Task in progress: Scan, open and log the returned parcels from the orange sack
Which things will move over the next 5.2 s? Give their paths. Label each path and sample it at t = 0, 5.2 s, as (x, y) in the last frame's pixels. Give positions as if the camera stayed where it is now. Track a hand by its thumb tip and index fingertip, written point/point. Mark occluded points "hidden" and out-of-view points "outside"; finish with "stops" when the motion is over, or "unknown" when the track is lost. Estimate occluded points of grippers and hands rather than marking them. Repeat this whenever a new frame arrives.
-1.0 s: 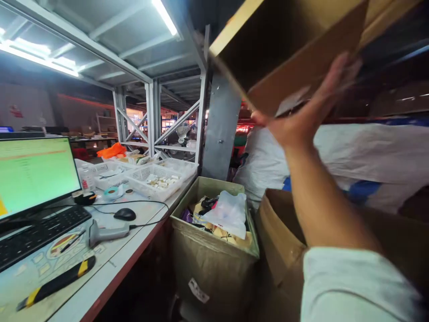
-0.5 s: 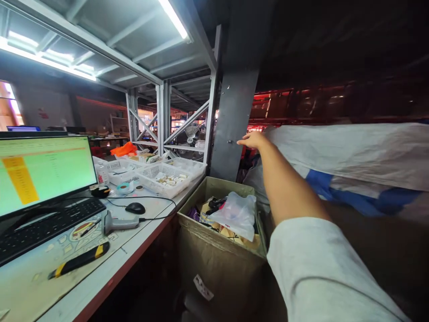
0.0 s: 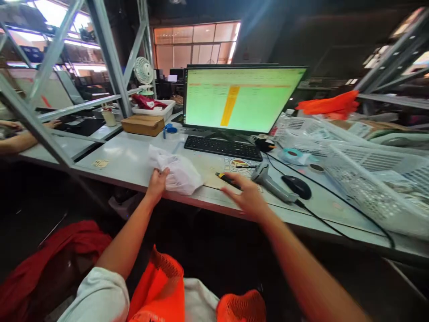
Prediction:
frosted white plastic bag: (176, 172) (206, 193)
left hand: (170, 166)/(167, 167) (173, 224)/(156, 175)
right hand: (224, 192)/(225, 176) (220, 187)/(215, 184)

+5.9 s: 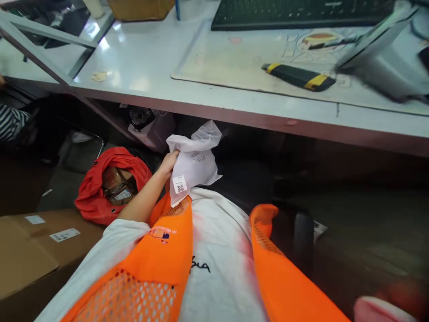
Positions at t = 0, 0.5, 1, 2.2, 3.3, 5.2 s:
frosted white plastic bag: (206, 140) (192, 162) (192, 159) (206, 139) (203, 169) (229, 77)

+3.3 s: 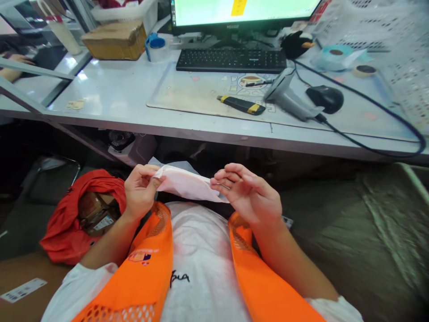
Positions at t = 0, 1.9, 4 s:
frosted white plastic bag: (186, 182) (196, 101) (119, 86)
lilac bra with tags: hidden (213, 94) (178, 78)
left hand: (165, 177)/(155, 177) (113, 82)/(117, 94) (128, 77)/(133, 78)

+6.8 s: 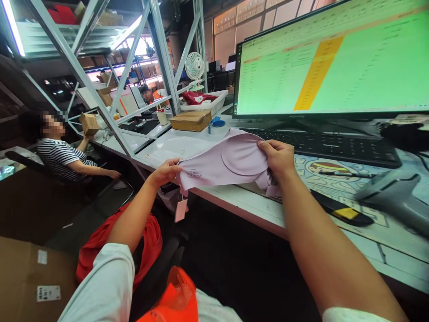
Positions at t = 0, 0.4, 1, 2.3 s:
lilac bra with tags: (231, 161) (234, 161) (232, 163) (234, 173)
left hand: (184, 168)/(186, 167) (190, 176)/(193, 170) (192, 178)/(190, 173) (206, 198)/(204, 184)

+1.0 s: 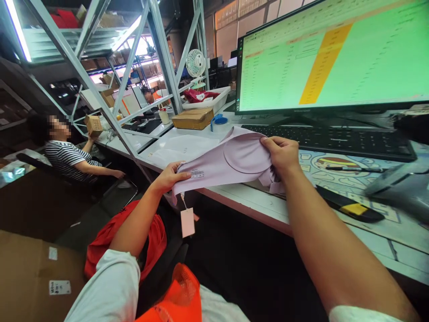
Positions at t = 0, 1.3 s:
lilac bra with tags: (235, 159) (236, 170)
left hand: (194, 175)/(192, 171) (207, 194)/(205, 180)

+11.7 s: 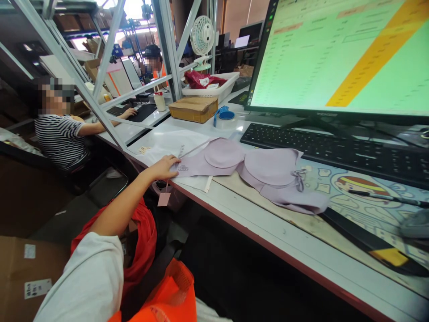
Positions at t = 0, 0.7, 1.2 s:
left hand: (177, 174)/(181, 162) (181, 169)/(182, 160) (268, 168)/(267, 153)

